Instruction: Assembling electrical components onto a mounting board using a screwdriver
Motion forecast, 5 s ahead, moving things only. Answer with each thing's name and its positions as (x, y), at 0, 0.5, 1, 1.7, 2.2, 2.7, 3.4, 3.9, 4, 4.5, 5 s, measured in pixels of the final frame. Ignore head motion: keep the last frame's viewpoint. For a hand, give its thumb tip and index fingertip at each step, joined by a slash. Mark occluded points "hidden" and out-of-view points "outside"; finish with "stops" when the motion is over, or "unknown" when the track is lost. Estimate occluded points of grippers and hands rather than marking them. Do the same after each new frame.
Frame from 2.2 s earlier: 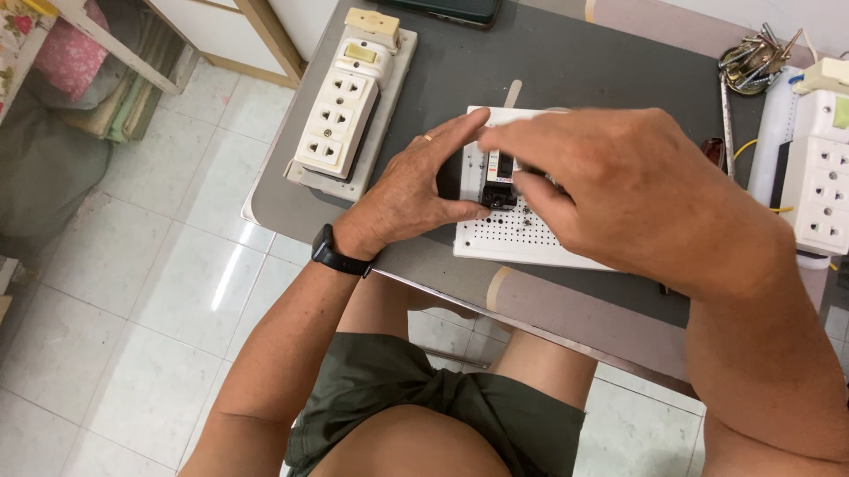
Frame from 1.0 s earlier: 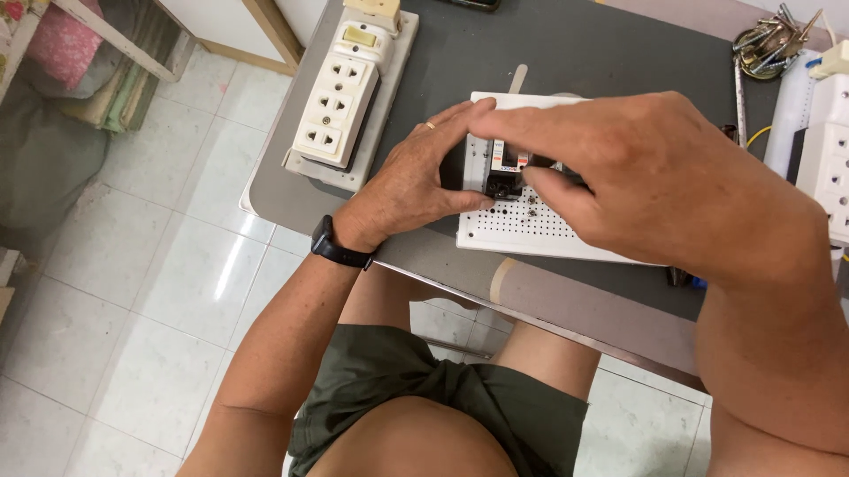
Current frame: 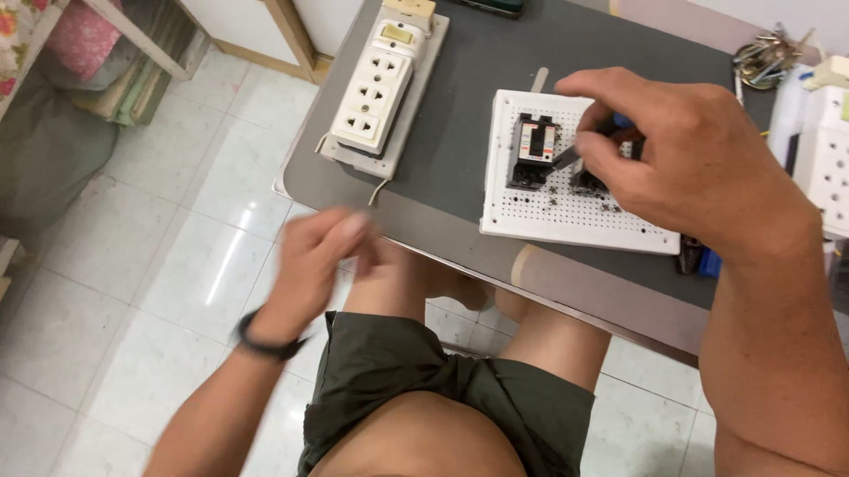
black and blue screwdriver: (588, 143) (588, 144) (581, 135) (599, 150) (590, 148) (577, 143) (582, 121) (574, 94) stops
white perforated mounting board with breakers: (586, 172) (586, 172) (586, 172) (586, 172) (586, 172) (586, 172) (582, 173) (577, 155) stops
left hand: (364, 214)/(364, 264) (396, 411)/(413, 383) outside/(581, 461) outside/(597, 469) unknown
right hand: (602, 129)/(564, 91) (574, 125)/(583, 65) (563, 118)/(574, 86) (616, 143)/(604, 75) (609, 142)/(585, 79) (584, 138)/(561, 79) (580, 102)/(541, 99) (571, 96)/(516, 57) (564, 88)/(524, 61) (566, 92)/(533, 56) (574, 96)/(529, 66)

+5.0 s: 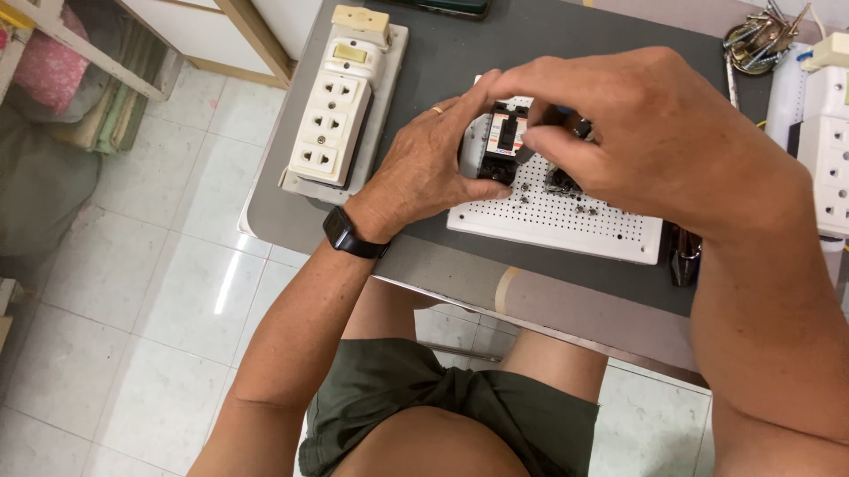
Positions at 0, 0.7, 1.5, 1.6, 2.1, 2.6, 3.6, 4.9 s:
black and blue screwdriver: (544, 123) (548, 134) (554, 146) (547, 134) (551, 144) (534, 183) hidden hidden
white perforated mounting board with breakers: (562, 170) (575, 171) (568, 174) (566, 176) (567, 189) (566, 190) (586, 187) (579, 185)
left hand: (503, 198)/(492, 72) (501, 189)/(516, 98) (502, 202)/(500, 83) (503, 205)/(502, 86) (504, 223)/(506, 91) (503, 224)/(512, 96) (510, 214)/(514, 99) (507, 216)/(515, 109)
right hand: (539, 124)/(483, 95) (539, 124)/(507, 108) (541, 148)/(481, 126) (533, 138)/(489, 115) (534, 151)/(517, 142) (540, 184)/(504, 178) (568, 168)/(534, 172) (553, 146)/(512, 125)

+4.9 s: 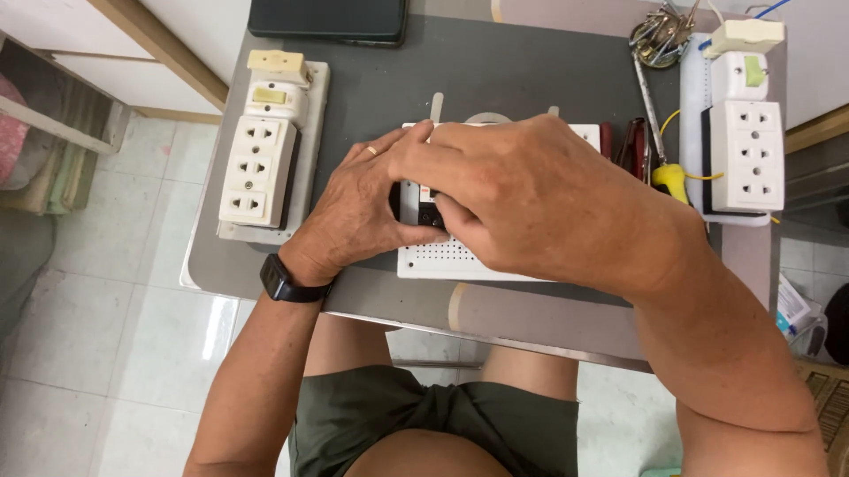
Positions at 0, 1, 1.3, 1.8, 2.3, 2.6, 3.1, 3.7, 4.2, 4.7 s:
right hand: (451, 175)/(407, 159) (457, 182)/(402, 177) (453, 186)/(401, 188) (435, 204)/(407, 187) (452, 202)/(412, 210) (440, 188)/(410, 180) (444, 198)/(407, 196) (442, 193)/(391, 185) (444, 201)/(396, 181) (448, 205)/(474, 190)

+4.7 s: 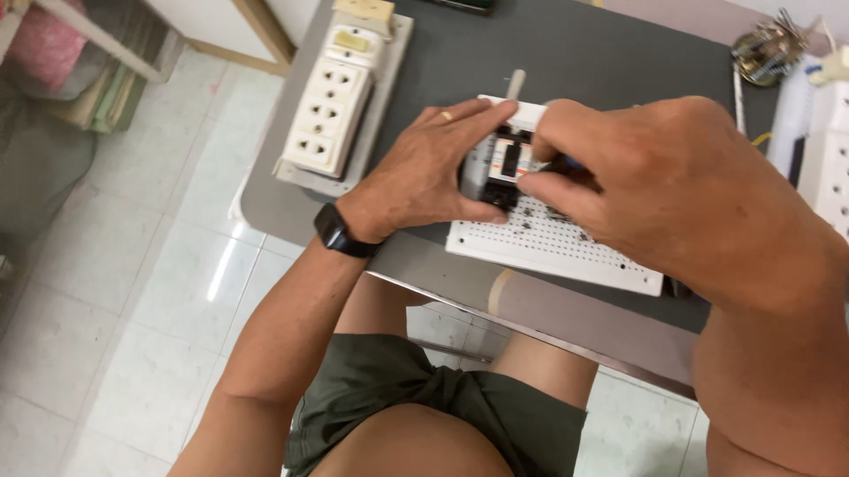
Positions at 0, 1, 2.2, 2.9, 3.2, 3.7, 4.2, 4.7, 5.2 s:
black and blue screwdriver: (554, 164) (543, 168) (551, 162) (636, 252) (597, 236) (580, 222) (536, 196) (548, 198) (552, 203)
white perforated mounting board with breakers: (565, 195) (562, 193) (560, 198) (550, 199) stops
left hand: (500, 223)/(514, 104) (499, 223)/(515, 116) (497, 224)/(511, 122) stops
right hand: (532, 181)/(567, 168) (547, 173)/(501, 131) (539, 152)/(523, 82) (668, 224)/(702, 210) (620, 197)/(641, 179) (593, 181)/(610, 165) (543, 182)/(514, 149) (553, 174)/(541, 149) (554, 173)/(539, 149)

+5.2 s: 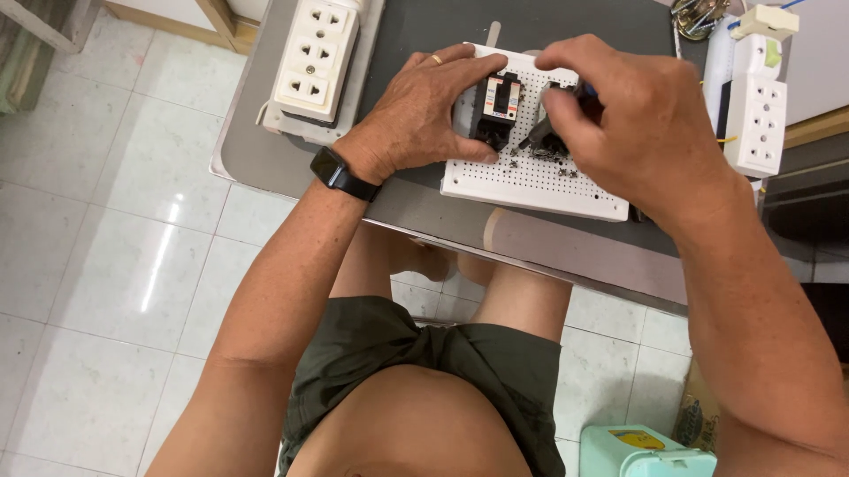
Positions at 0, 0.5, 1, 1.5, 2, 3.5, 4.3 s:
black and blue screwdriver: (557, 117) (555, 105) (553, 112) (552, 116) (556, 117) (568, 119) (626, 102)
right hand: (558, 88)/(546, 65) (562, 89)/(526, 36) (534, 90)/(541, 52) (562, 104)/(538, 56) (562, 95)/(543, 65) (575, 110)/(548, 52) (648, 86)/(627, 14)

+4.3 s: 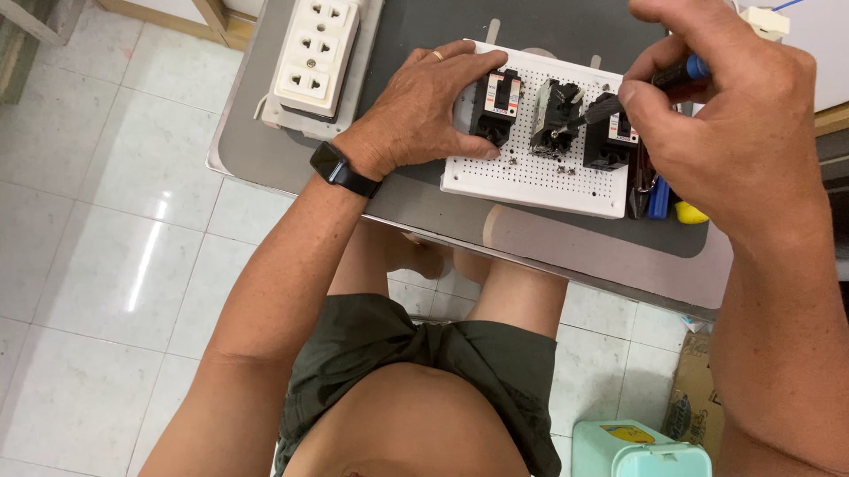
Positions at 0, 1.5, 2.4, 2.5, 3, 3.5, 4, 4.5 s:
black and blue screwdriver: (629, 98) (616, 122) (613, 77) (615, 78) (617, 94) (613, 93) (603, 104) (625, 99)
right hand: (650, 83)/(631, 11) (628, 116)/(615, 62) (586, 86)/(581, 52) (585, 76)/(590, 54) (583, 89)/(621, 74) (590, 104)/(617, 74) (608, 112)/(583, 82) (604, 77)/(638, 96)

